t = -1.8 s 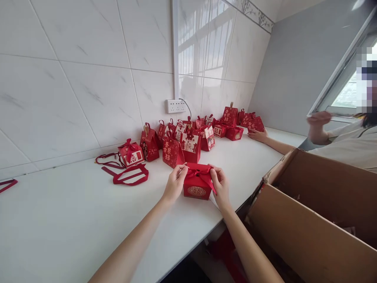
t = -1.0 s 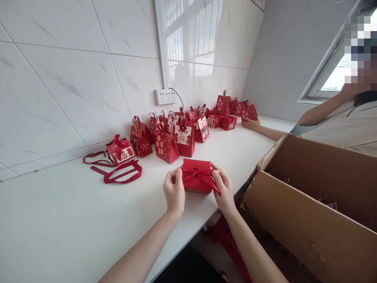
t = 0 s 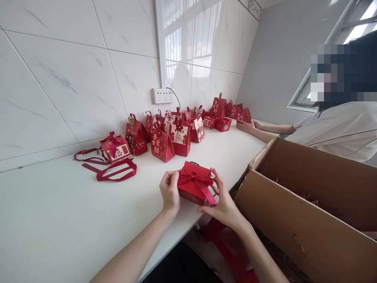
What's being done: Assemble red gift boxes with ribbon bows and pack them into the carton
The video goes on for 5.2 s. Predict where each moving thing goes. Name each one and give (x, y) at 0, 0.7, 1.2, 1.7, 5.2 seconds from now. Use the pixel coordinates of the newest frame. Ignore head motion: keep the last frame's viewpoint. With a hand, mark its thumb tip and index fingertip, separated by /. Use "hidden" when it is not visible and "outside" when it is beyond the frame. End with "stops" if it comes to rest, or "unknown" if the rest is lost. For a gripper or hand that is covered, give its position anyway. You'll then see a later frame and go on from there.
red gift box with ribbon bow and gold rope handles: (196, 184) (266, 176) (263, 222) (246, 191) (372, 268)
left hand: (176, 172)/(178, 180) (182, 173)/(183, 176) (187, 175)/(188, 178) (188, 180)/(189, 180) (262, 193)/(274, 194)
right hand: (199, 208)/(213, 168) (275, 176)/(237, 175) (301, 202)/(254, 188) (249, 225)/(261, 170) (369, 261)/outside

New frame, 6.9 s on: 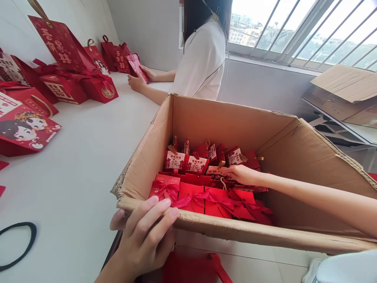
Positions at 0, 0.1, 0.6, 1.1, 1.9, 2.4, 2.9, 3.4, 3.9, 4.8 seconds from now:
left hand: (164, 218)/(175, 214) (166, 217)/(175, 212) (165, 216)/(175, 208) (160, 225)/(177, 206) unknown
right hand: (229, 174)/(224, 177) (225, 179)/(220, 181) (234, 188)/(231, 191) (232, 185)/(227, 180) unknown

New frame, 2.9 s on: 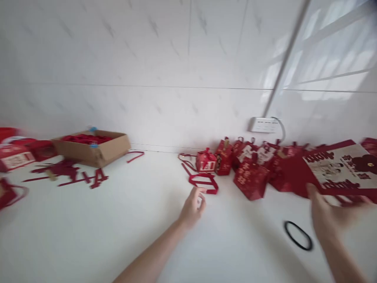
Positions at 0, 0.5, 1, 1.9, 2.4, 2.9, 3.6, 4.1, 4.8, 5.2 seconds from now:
red triangular gift box with white wedding label: (327, 171) (218, 201) (236, 196) (225, 204) (257, 210) (230, 192) (233, 195) (230, 188) (214, 200) (223, 190)
left hand: (203, 204)/(207, 194) (223, 221)/(200, 182) (222, 224)/(211, 188) (207, 212)/(216, 193) (229, 255)/(246, 232) (227, 229)/(225, 201) (228, 234)/(225, 203) (224, 214)/(208, 185) (205, 190)/(221, 202) (209, 192)/(215, 193)
right hand: (299, 179)/(334, 171) (231, 200)/(217, 202) (245, 214)/(244, 188) (243, 202)/(230, 195) unknown

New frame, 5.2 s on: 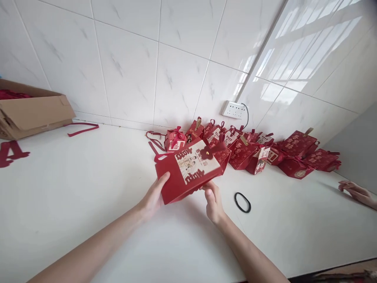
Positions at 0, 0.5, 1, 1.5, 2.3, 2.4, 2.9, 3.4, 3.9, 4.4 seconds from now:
red triangular gift box with white wedding label: (188, 169) (226, 207) hidden hidden hidden hidden outside outside outside outside
left hand: (171, 170)/(179, 171) (177, 183)/(183, 183) (294, 274)/(329, 278) (331, 281)/outside outside outside (329, 281)/outside (329, 282)/outside (330, 282)/outside (330, 282)/outside
right hand: (206, 187)/(194, 187) (252, 220)/(254, 214) unknown

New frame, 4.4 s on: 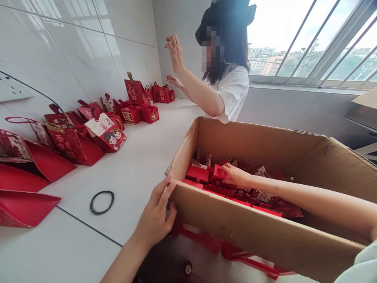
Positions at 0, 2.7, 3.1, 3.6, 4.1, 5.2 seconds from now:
red gift box with cartoon couple and cream flap: (106, 133) outside outside outside outside outside
right hand: (224, 183)/(217, 171) outside outside unknown

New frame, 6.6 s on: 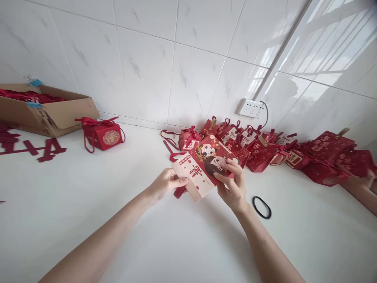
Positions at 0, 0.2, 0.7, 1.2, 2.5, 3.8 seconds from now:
red gift box with cartoon couple and cream flap: (206, 167) (204, 169) (206, 166) (204, 169) (205, 171) (226, 163)
left hand: (194, 180)/(193, 183) (190, 178)/(191, 182) (186, 171)/(185, 179) (188, 174)/(189, 174) (175, 157)/(184, 162) (182, 170)/(188, 157)
right hand: (221, 175)/(214, 177) (217, 176)/(212, 175) (213, 177)/(208, 173) (210, 178)/(206, 176) (220, 170)/(214, 166) (226, 192)/(229, 175)

